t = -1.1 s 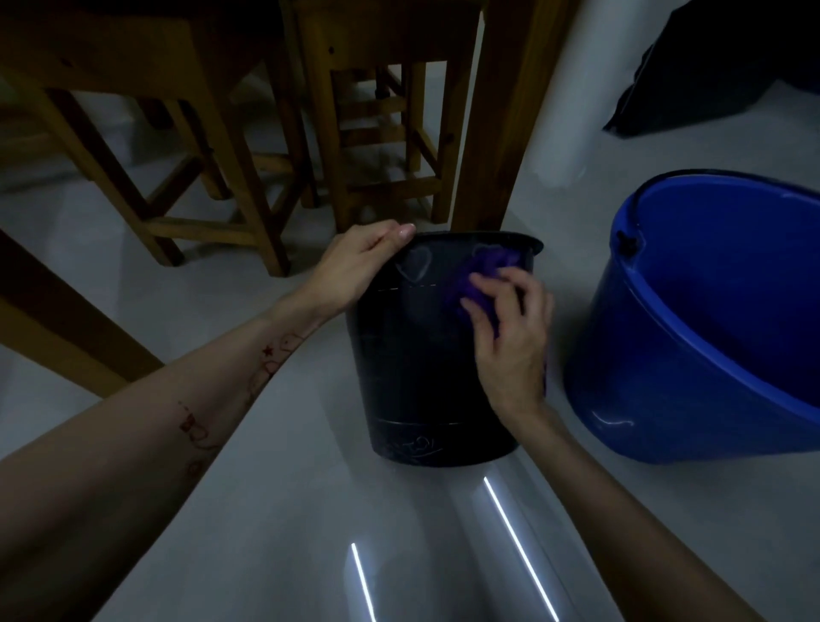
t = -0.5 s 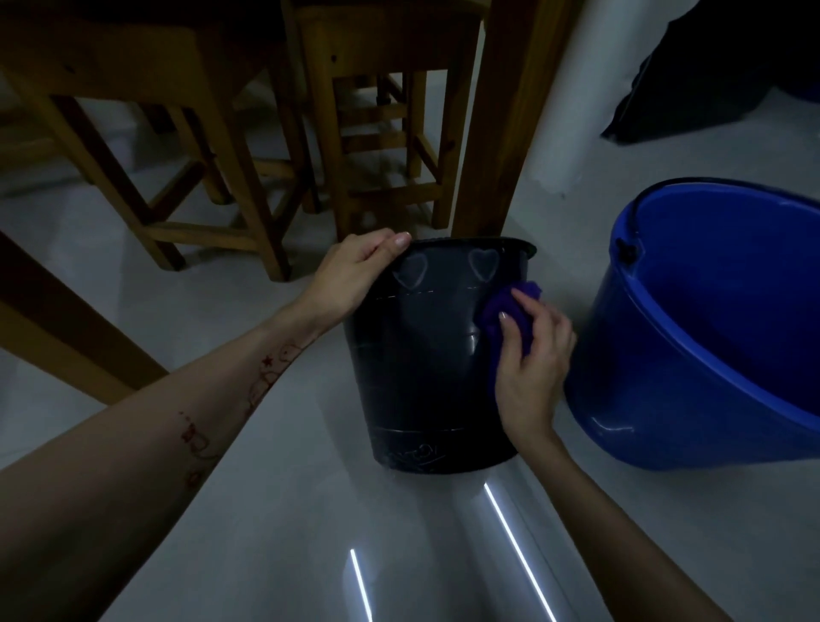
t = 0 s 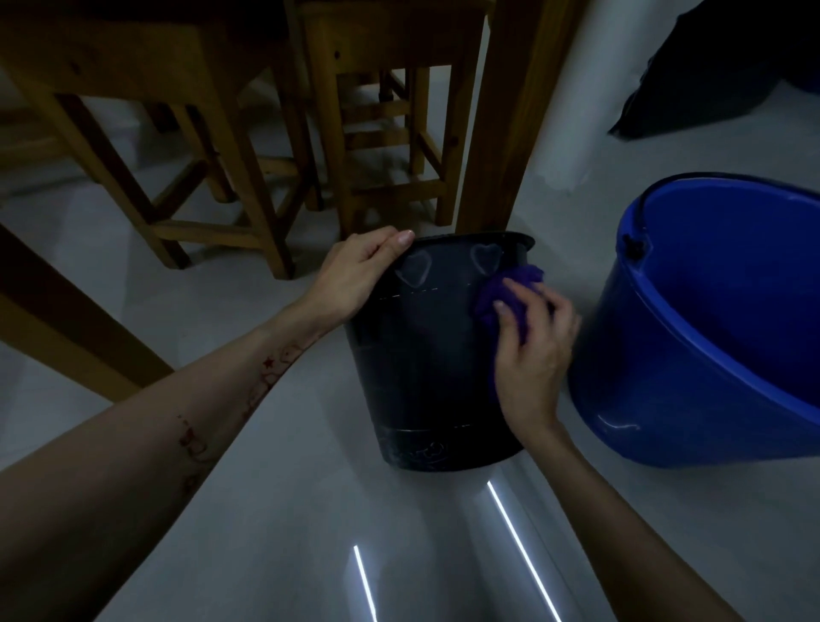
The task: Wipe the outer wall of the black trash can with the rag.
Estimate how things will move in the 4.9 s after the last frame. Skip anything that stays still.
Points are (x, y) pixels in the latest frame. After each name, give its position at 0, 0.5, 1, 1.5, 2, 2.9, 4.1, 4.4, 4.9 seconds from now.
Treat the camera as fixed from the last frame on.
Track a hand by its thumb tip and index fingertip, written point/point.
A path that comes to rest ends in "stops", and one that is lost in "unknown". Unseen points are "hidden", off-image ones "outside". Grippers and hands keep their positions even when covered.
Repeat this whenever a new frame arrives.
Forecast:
black trash can: (438, 351) (447, 355) (458, 351) (445, 349) (451, 349) (457, 351) (449, 351) (453, 346) (459, 351)
purple rag: (507, 301) (455, 350) (541, 336) (500, 292) (521, 337) (526, 305) (488, 286) (472, 439) (514, 273)
left hand: (405, 233)/(408, 266) (443, 228)/(435, 263) (417, 227)/(424, 253) (427, 221)/(432, 246) (410, 226)/(414, 259) (432, 226)/(433, 257) (450, 218)/(447, 253) (440, 211)/(438, 241) (426, 224)/(439, 251)
right hand: (504, 305)/(513, 280) (447, 367)/(438, 342) (537, 345)/(543, 320) (492, 303)/(501, 277) (514, 347)/(520, 322) (524, 311)/(535, 293) (475, 307)/(483, 284) (443, 458)/(423, 442) (500, 282)/(516, 260)

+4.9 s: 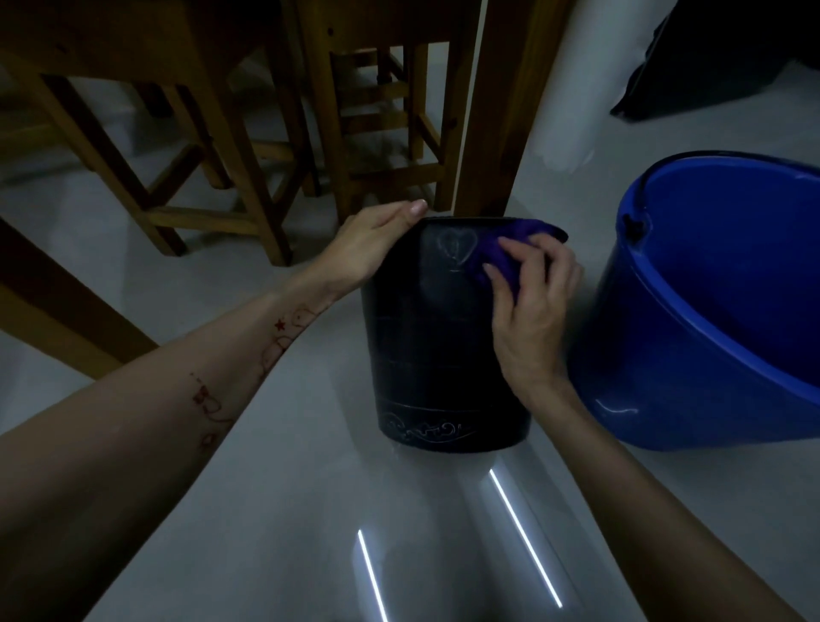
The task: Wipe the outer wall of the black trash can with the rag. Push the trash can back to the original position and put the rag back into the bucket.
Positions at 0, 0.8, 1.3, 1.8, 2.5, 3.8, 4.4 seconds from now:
black trash can: (455, 333) (462, 338) (464, 334) (459, 340) (437, 310) (418, 297) (418, 297)
purple rag: (511, 254) (485, 332) (473, 382) (497, 409) (521, 386) outside outside
left hand: (421, 204)/(434, 233) (433, 206)/(436, 240) (437, 204)/(445, 236) (440, 259)/(435, 239) (408, 359)/(387, 342) outside outside
right hand: (497, 263)/(513, 240) (483, 348)/(475, 329) (410, 389)/(397, 391) (494, 431)/(484, 411) (521, 392)/(521, 369) unknown

